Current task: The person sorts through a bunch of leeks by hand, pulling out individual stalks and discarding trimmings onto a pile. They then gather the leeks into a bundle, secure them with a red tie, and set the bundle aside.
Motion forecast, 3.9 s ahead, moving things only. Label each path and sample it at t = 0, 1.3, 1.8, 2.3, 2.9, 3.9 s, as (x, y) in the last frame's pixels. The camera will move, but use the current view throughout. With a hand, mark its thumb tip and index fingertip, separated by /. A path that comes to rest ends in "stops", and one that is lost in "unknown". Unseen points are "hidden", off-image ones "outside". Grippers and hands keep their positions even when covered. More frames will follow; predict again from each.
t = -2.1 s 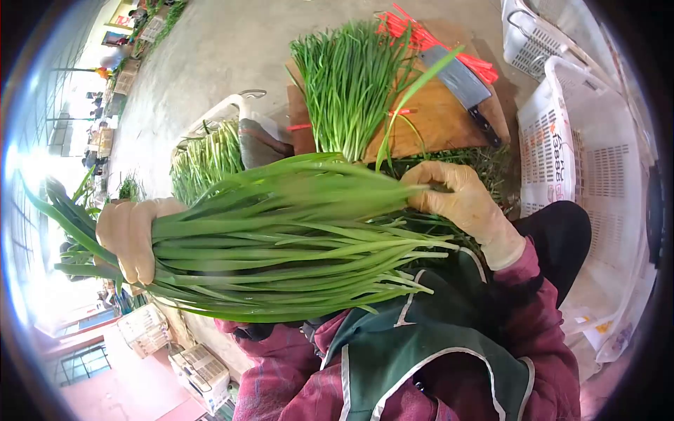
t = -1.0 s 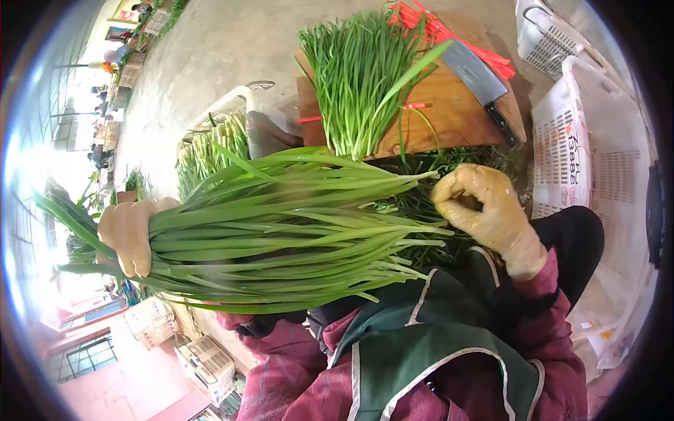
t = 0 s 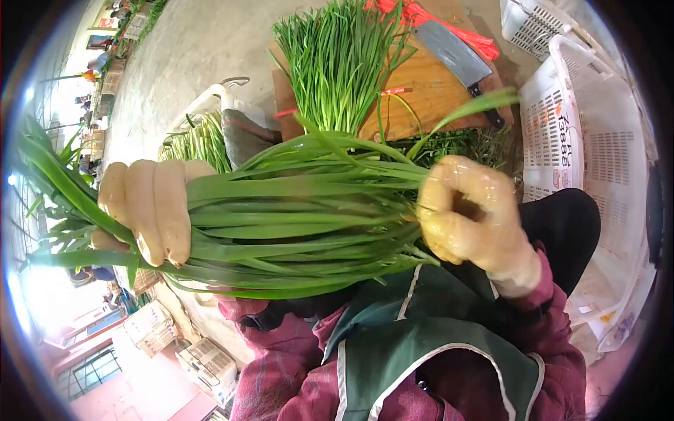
bunch of green leeks: (263, 221) (252, 230) (231, 237) (224, 236) (249, 213) (265, 210)
left hand: (94, 245)/(131, 238) (87, 241)/(113, 233) (77, 261)/(100, 253) (77, 259)/(99, 252) (77, 237)/(99, 227) unknown
right hand: (431, 223)/(452, 216) (443, 200)/(442, 189) (456, 171)/(454, 167) (438, 206)/(429, 201) (447, 147)/(448, 120) (491, 183)/(464, 178)

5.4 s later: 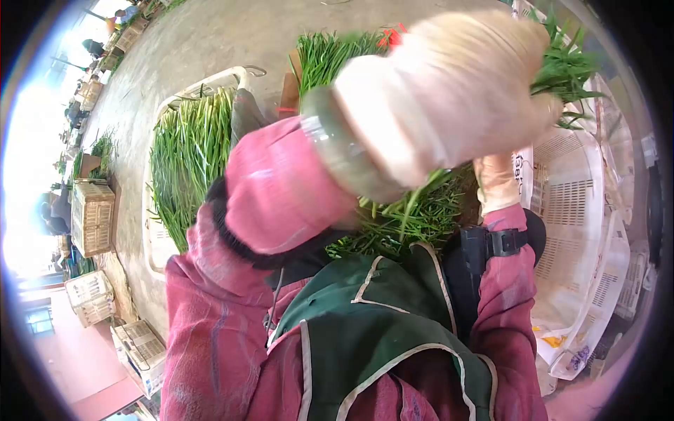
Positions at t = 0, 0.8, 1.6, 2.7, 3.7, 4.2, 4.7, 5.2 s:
bunch of green leeks: (463, 166) (481, 125) (470, 135) (463, 139) (464, 134) (466, 130) (464, 134) (461, 137)
left hand: (537, 98)/(508, 67) (408, 157)/(415, 155) (399, 157)/(398, 141) (395, 165)/(395, 159) (357, 131)/(359, 130) (395, 158)/(389, 142) (392, 156)/(391, 153) (397, 116)/(396, 115)
right hand: (479, 104)/(481, 89) (519, 102)/(512, 92) (500, 105)/(496, 92) (493, 102)/(488, 90) (496, 96)/(493, 91) (501, 97)/(497, 91) (497, 97)/(496, 89) (482, 99)/(481, 91)

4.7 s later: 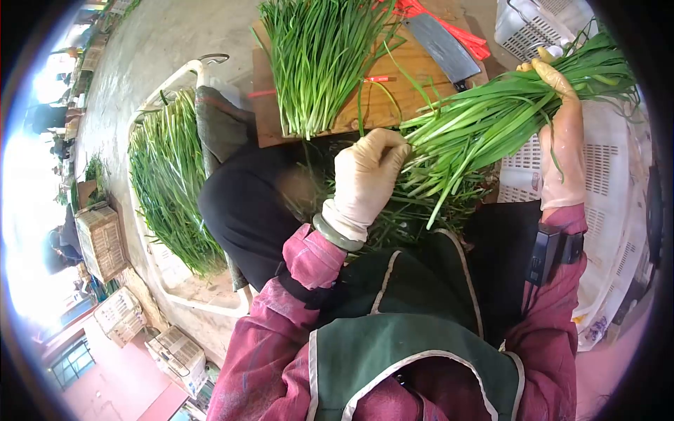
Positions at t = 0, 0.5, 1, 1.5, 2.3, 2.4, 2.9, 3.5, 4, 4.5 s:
bunch of green leeks: (497, 114) (495, 120) (496, 117) (495, 117) (504, 113) (503, 111) (513, 104) (505, 110) (501, 111) (498, 115)
left hand: (403, 151)/(401, 148) (411, 113)/(408, 110) (399, 159)/(397, 153) (398, 159)/(399, 162) (362, 162)/(364, 148) (365, 174)/(364, 166) (412, 158)/(411, 146) (409, 152)/(414, 147) (418, 181)/(427, 167) (432, 178)/(432, 176)
right hand: (543, 68)/(535, 53) (525, 71)/(517, 55) (547, 70)/(535, 54) (546, 76)/(533, 60) (548, 69)/(540, 55) (548, 67)/(539, 53) (548, 68)/(539, 54) (543, 70)/(533, 55) (537, 67)/(531, 53) (536, 72)/(525, 56)

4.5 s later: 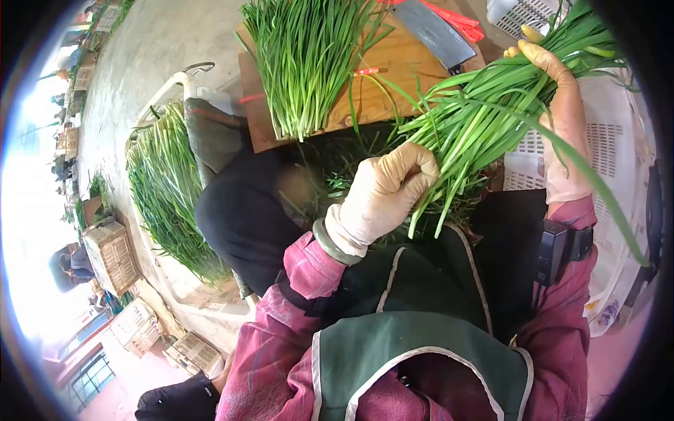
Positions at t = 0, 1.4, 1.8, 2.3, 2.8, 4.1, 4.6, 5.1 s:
bunch of green leeks: (497, 103) (493, 104) (492, 105) (491, 103) (497, 102) (510, 89) (545, 80) (533, 99)
left hand: (429, 176)/(429, 175) (414, 164)/(415, 157) (416, 168)/(416, 166) (364, 189)/(374, 185) (382, 183)/(373, 170) (380, 188)/(374, 181) (353, 185)/(337, 187) (387, 162)/(369, 137)
right hand: (536, 53)/(521, 36) (531, 47)/(517, 35) (532, 55)/(517, 38) (542, 85)/(528, 42) (545, 57)/(531, 38) (567, 47)/(554, 31) unknown

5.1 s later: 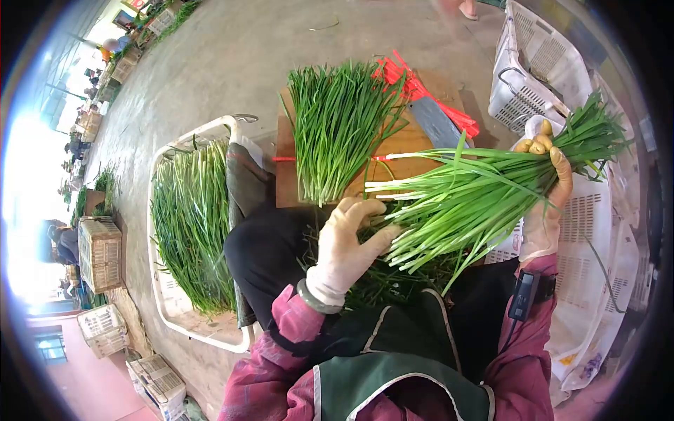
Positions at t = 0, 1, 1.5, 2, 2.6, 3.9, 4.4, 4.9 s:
bunch of green leeks: (495, 189) (485, 192) (480, 184) (481, 181) (497, 197) (499, 211) (510, 214) (478, 210)
left hand: (390, 229)/(382, 212) (386, 232)/(393, 223) (354, 216)/(356, 215) (372, 246)/(369, 244) (371, 264)/(372, 268) (384, 251)/(386, 244) (341, 241)/(342, 220) (418, 267)/(441, 232)
right hand: (557, 152)/(543, 124) (554, 152)/(539, 125) (547, 145)/(537, 129) (543, 142)/(536, 131) (566, 163)/(555, 125) (552, 161)/(534, 129) (562, 180)/(542, 129) (515, 150)/(486, 125)

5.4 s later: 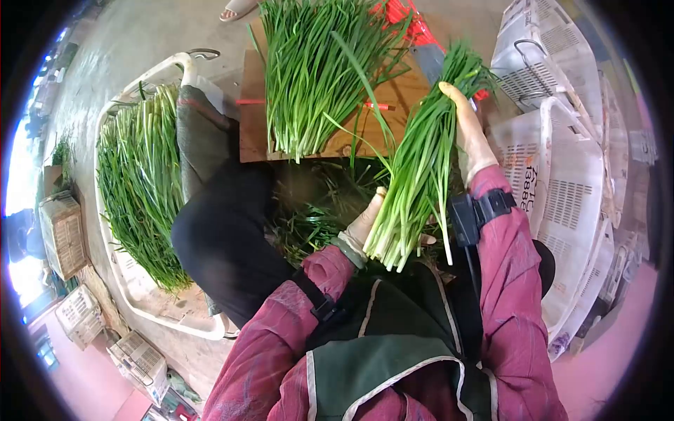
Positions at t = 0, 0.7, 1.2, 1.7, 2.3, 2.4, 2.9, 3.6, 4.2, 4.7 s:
bunch of green leeks: (427, 153) (414, 138) (418, 142) (417, 147) (416, 149) (415, 149) (416, 147) (415, 143) (426, 128) (421, 133)
left hand: (373, 185)/(421, 189) (375, 169)/(412, 171) (379, 170)/(415, 178) (384, 176)/(414, 184) (385, 178)/(422, 183) (390, 184)/(422, 184) (405, 198)/(421, 194) (404, 197)/(421, 193) (415, 197)/(423, 191) (417, 215)/(422, 202)
right hand: (445, 83)/(433, 98) (435, 152)/(415, 160) (430, 192)/(416, 193) (426, 213)/(428, 211) (416, 213)/(408, 238) (415, 211)/(409, 249) (429, 186)/(428, 184) (455, 192)/(463, 191) (384, 232)/(421, 200) (417, 225)/(435, 214)

